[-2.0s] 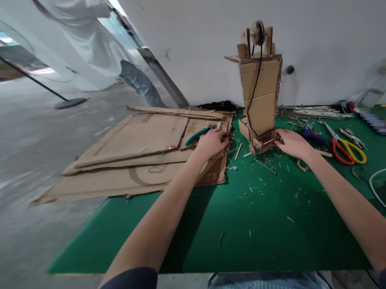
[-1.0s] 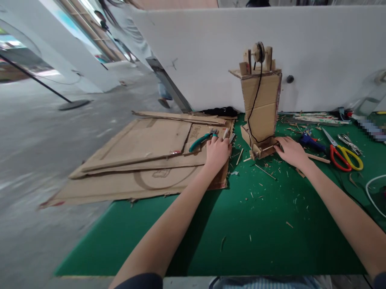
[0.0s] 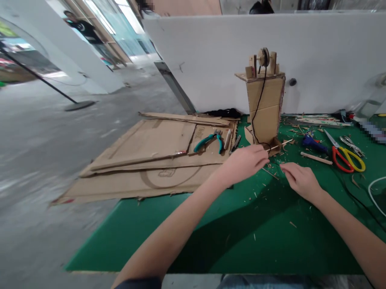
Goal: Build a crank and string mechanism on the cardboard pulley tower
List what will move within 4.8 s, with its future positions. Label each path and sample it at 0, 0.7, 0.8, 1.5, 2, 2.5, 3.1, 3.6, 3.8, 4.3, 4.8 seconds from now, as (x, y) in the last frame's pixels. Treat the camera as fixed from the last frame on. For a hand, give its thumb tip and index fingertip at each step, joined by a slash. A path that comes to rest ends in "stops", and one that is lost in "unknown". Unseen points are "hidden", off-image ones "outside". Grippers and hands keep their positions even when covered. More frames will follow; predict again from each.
left hand: (267, 162)/(262, 166) (244, 154)/(239, 157) (250, 147)/(246, 150) (266, 152)/(267, 150) (266, 156)/(266, 156) (268, 155)/(271, 155) (267, 154)/(269, 155) (268, 151)/(272, 150) (270, 148)/(274, 147) (271, 146)/(275, 146) (270, 156)/(270, 154)
right hand: (285, 172)/(276, 168) (281, 171)/(272, 167) (278, 168)/(273, 166) (273, 154)/(272, 153) (272, 156)/(275, 159) (272, 156)/(273, 155) (272, 154)/(274, 154) (273, 155)/(272, 150) (273, 154)/(272, 146) (275, 151)/(273, 150) (279, 147)/(278, 147)

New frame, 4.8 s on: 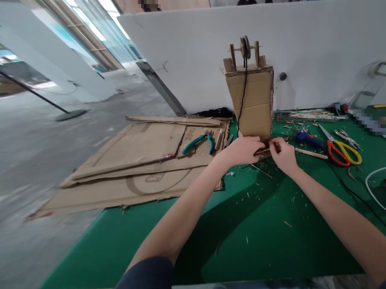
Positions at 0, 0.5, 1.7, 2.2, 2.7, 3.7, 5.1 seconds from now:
cardboard pulley tower: (252, 101) (252, 101) (255, 103) (259, 105) stops
black string: (242, 104) (242, 105) (255, 109) (253, 120) (264, 117) (254, 117) hidden
left hand: (261, 154)/(261, 152) (254, 149)/(255, 151) (259, 139)/(257, 141) (257, 146)/(249, 148) (255, 132)/(239, 117) (248, 131)/(249, 122) (270, 160)/(279, 155)
right hand: (271, 144)/(269, 144) (269, 144)/(267, 144) (284, 109)/(284, 119) (307, 98)/(292, 100) (266, 142)/(274, 140) (279, 140)/(285, 148) unknown

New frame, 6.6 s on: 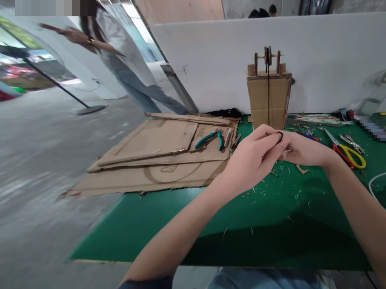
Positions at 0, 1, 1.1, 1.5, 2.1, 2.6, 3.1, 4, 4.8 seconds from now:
black string: (268, 112) (270, 124) (270, 124) (270, 128) stops
left hand: (283, 143)/(280, 158) (276, 153)/(274, 149) (275, 153)/(273, 153) (273, 151)/(269, 155) (266, 147)/(268, 151) (267, 142)/(265, 144) (268, 153)/(265, 153) (269, 153)/(266, 151) (268, 155)/(267, 158)
right hand: (271, 157)/(276, 154) (321, 88)/(305, 100) (324, 86)/(303, 100) (330, 85)/(305, 100) (326, 88)/(305, 103) (315, 92)/(301, 107) (312, 97)/(293, 110) (307, 103)/(289, 115) (293, 113)/(279, 126)

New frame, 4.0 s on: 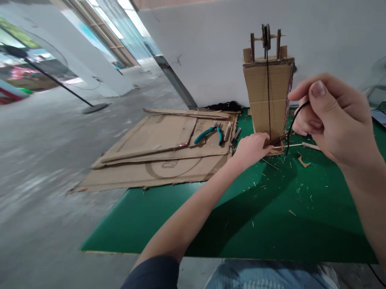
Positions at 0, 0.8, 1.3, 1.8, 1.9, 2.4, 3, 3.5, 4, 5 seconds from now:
black string: (270, 120) (270, 118) (274, 106) (275, 107) (277, 106) (272, 109) (269, 102) (272, 99) (273, 108) (272, 117)
left hand: (271, 146)/(267, 144) (269, 148)/(268, 151) (272, 161)/(272, 165) (278, 188)/(276, 194) (287, 220)/(284, 224) (239, 137)/(240, 139) (275, 172)/(277, 172) (250, 152)/(248, 152) unknown
right hand: (313, 83)/(291, 100) (296, 98)/(279, 114) (278, 131)/(273, 133) (282, 127)/(273, 125) (283, 126)/(274, 124) (282, 113)/(271, 110) (270, 132)/(254, 134) (275, 125)/(260, 128) (252, 152)/(232, 157) (281, 155)/(275, 156)

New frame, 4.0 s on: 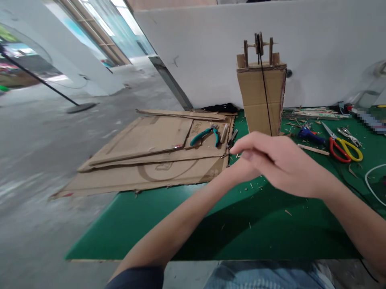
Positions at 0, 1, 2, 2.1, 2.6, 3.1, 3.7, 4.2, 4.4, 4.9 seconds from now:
black string: (268, 112) (268, 120) (270, 129) (269, 122) (273, 123) (274, 119) (278, 117) stops
right hand: (249, 154)/(229, 158) (276, 157)/(271, 157) (274, 142)/(266, 147) (270, 141)/(266, 146) (273, 137)/(269, 140) (269, 136)/(268, 143) (266, 132)/(273, 142) stops

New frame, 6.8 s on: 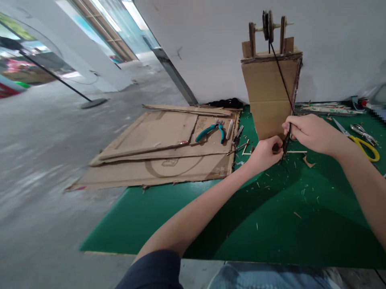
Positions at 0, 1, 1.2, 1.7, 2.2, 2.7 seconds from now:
black string: (291, 108) (283, 113) (287, 111) (289, 111) (286, 112) (290, 110)
left hand: (280, 151)/(280, 151) (282, 152)/(281, 150) (277, 150)/(279, 151) (273, 146)/(283, 142) (278, 144)/(285, 141) (279, 141)/(282, 139)
right hand: (287, 126)/(289, 135) (278, 129)/(269, 136) (278, 127)/(274, 135) (277, 123)/(287, 136) (271, 124)/(288, 144) (278, 118)/(288, 137)

